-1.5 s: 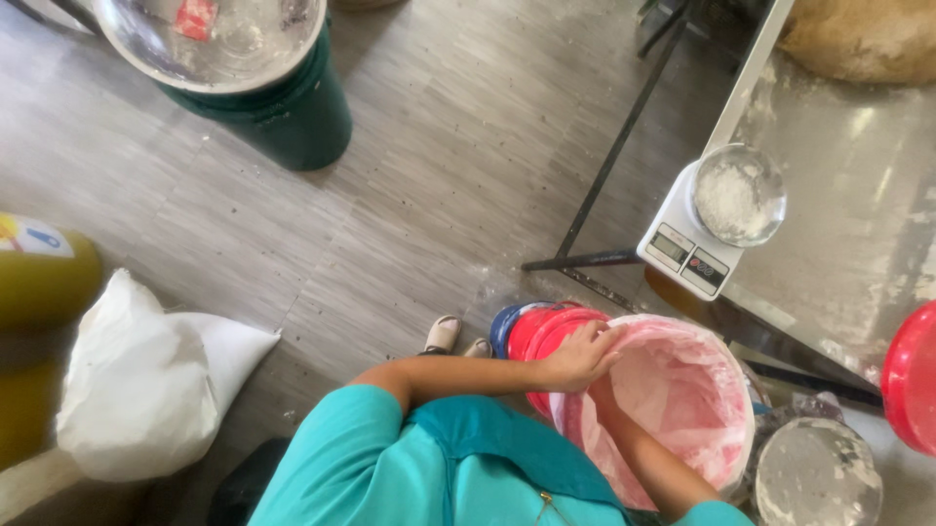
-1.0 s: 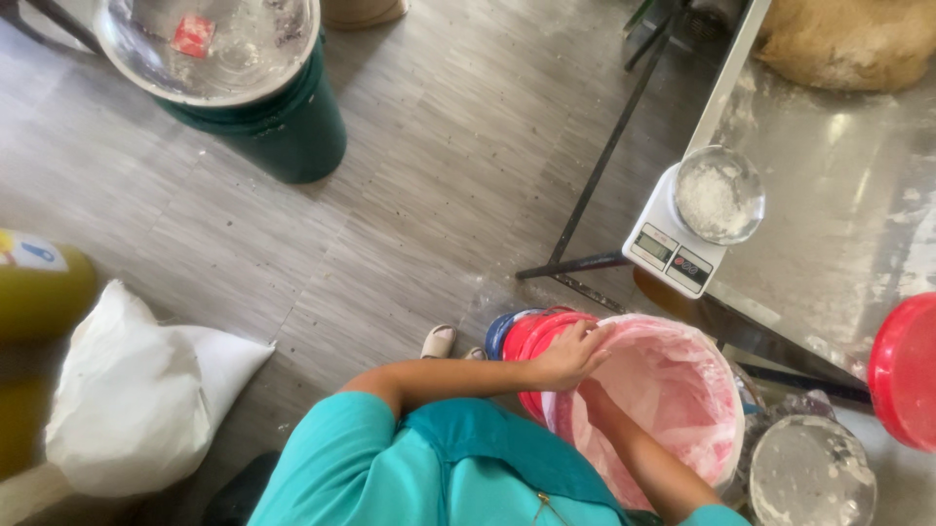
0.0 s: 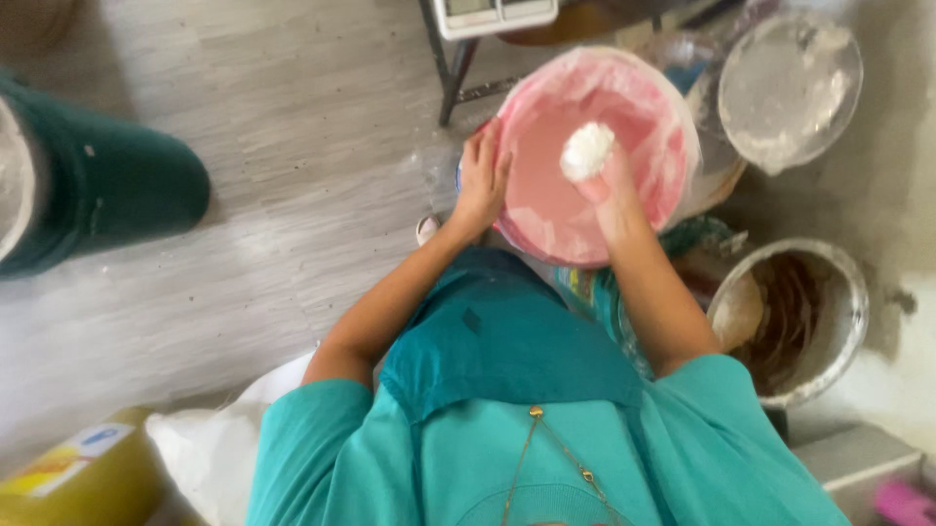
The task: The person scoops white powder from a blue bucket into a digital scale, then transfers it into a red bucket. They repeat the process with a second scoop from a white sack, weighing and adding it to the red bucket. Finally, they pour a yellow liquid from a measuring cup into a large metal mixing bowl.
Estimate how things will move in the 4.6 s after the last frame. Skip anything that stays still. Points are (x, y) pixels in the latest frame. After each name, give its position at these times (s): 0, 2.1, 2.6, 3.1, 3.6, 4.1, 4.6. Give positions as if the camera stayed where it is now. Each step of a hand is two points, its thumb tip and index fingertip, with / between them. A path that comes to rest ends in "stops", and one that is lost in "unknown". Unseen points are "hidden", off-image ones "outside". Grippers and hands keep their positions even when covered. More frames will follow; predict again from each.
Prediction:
powder-coated crumpled plastic: (588, 150) hidden hidden outside outside (606, 3) outside
left hand: (507, 156)/(495, 121) (508, 159)/(497, 121) (507, 160)/(495, 121) (509, 159)/(497, 122) (509, 158)/(496, 121) (508, 158)/(497, 119) (474, 123)/(461, 93)

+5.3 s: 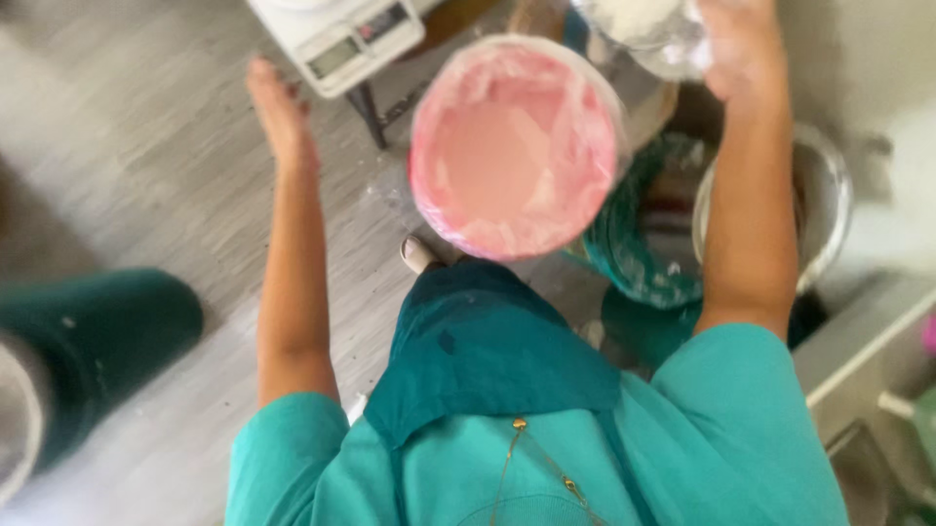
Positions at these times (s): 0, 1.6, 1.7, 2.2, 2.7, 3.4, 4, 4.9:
small metal bowl: (638, 18) (734, 241) (754, 218) (847, 191) (847, 111) (715, 193) (700, 193) outside
red bucket lid: hidden hidden hidden hidden hidden (505, 125) (531, 82) (531, 82)
powder-coated crumpled plastic: (682, 56) hidden hidden (776, 249) (780, 177) (688, 214) (705, 177) outside
left hand: (262, 69)/(256, 58) (353, 60)/(310, 32) (425, 24)/outside unknown
right hand: (699, 6)/outside (724, 241)/(729, 224) (727, 242)/(733, 222) (801, 222)/(803, 208) (799, 144)/(798, 131) (703, 191)/(695, 180) (737, 141)/(724, 139) outside

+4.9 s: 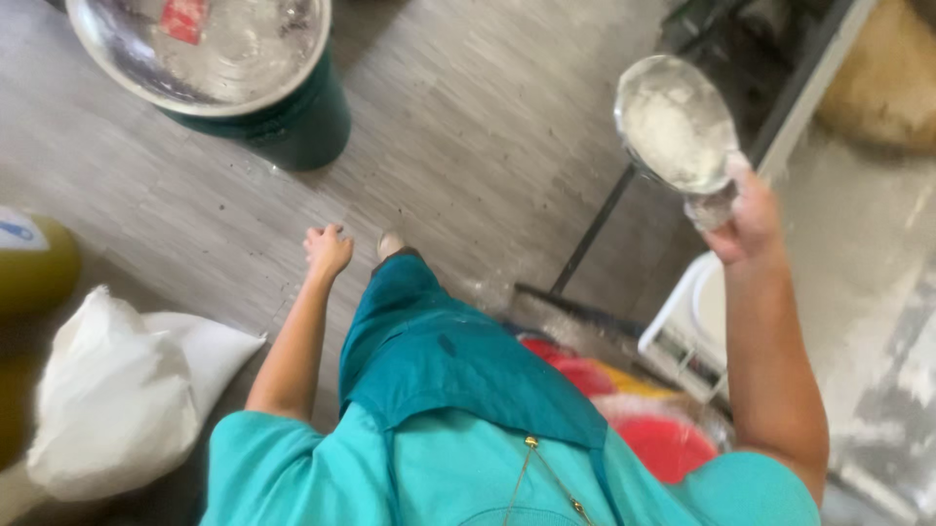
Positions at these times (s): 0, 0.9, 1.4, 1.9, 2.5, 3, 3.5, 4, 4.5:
small metal bowl: (676, 124) outside outside outside outside outside outside outside outside
powder-coated crumpled plastic: (711, 209) outside outside outside outside outside outside outside outside
left hand: (351, 237)/(341, 225) outside outside outside outside outside outside outside outside
right hand: (734, 158)/(706, 145) outside outside outside outside outside outside outside outside

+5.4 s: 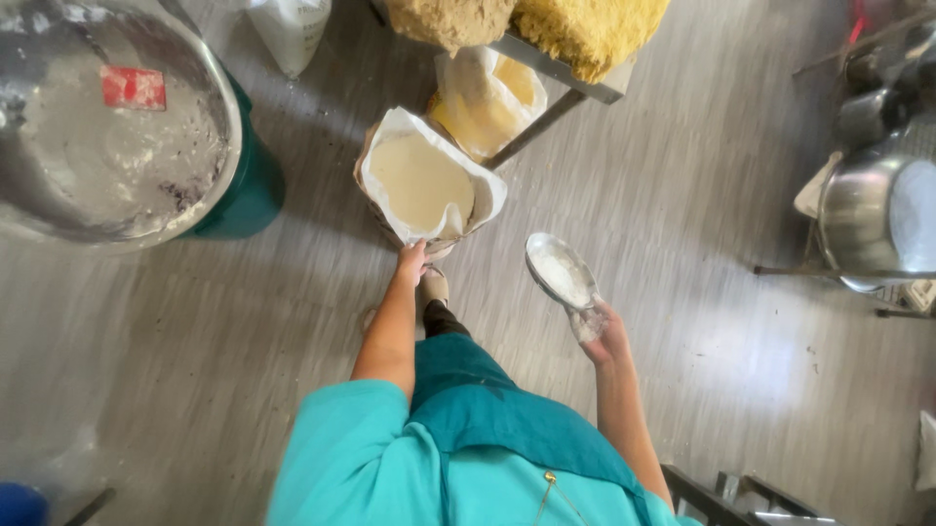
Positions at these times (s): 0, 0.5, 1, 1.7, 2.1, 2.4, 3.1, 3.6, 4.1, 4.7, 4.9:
small metal bowl: (562, 270) (551, 260) (563, 249) (558, 208) (560, 209) (562, 214) (584, 256) (586, 258) (584, 254) (572, 246) (540, 218)
powder-coated crumpled plastic: (586, 323) (581, 310) (591, 299) (590, 254) (594, 251) (594, 257) (608, 306) (609, 307) (608, 302) (599, 293) (578, 258)
brown paper sack with white liner: (427, 181) (427, 180) (429, 176) (440, 165) (445, 162) (445, 160) (442, 162) (445, 166) (448, 166) (442, 166) (430, 164)
right hand: (596, 295)/(581, 285) (589, 284)/(574, 277) (599, 272)/(584, 264) (597, 229)/(580, 226) (600, 226)/(584, 225) (601, 233)/(586, 230) (616, 282)/(602, 275) (619, 285)/(605, 278) (618, 280)/(604, 273) (607, 267)/(592, 262) (575, 230)/(566, 227)

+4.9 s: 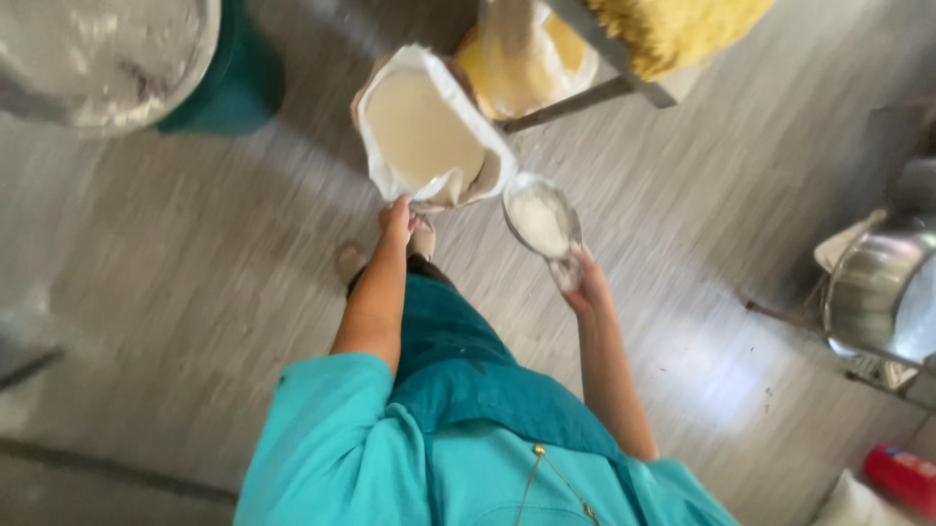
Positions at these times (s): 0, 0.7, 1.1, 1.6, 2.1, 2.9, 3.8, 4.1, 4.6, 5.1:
small metal bowl: (540, 216) (421, 130) (446, 134) (426, 102) (442, 128) (413, 126) (413, 119) (417, 125) (413, 120) (428, 128)
powder-coated crumpled plastic: (566, 272) (436, 157) hidden hidden hidden hidden hidden hidden hidden (463, 173)
brown paper sack with white liner: (429, 129) (420, 115) (417, 103) (415, 98) (413, 101) (416, 99) (419, 107) (421, 109) (421, 106) (440, 138)
left hand: (409, 187)/(410, 196) (381, 175)/(368, 179) (373, 172)/(367, 174) (374, 167)/(367, 169) (369, 166)/(363, 168) (371, 169)/(364, 172) (365, 173)/(359, 175) (367, 176)/(361, 179) (366, 176)/(360, 175) (277, 305)/(271, 303)
right hand: (573, 241)/(564, 234) (430, 143)/(434, 137) (444, 149)/(452, 135) (412, 117)/(426, 104) (448, 133)/(463, 122) (420, 128)/(423, 121) (438, 139)/(448, 117) (444, 143)/(456, 122) (441, 141)/(451, 122) (458, 159)/(461, 128)

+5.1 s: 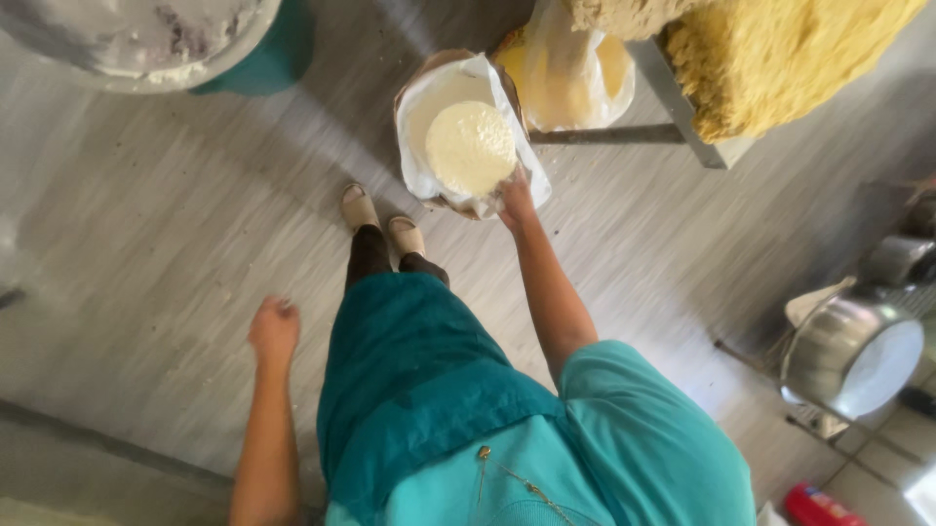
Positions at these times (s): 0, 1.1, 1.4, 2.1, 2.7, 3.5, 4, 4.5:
small metal bowl: (471, 146) outside hidden outside outside outside outside outside
powder-coated crumpled plastic: (497, 197) outside hidden outside outside outside outside outside
left hand: (290, 303)/(284, 300) outside outside outside outside outside outside outside
right hand: (496, 182)/(503, 152) outside unknown

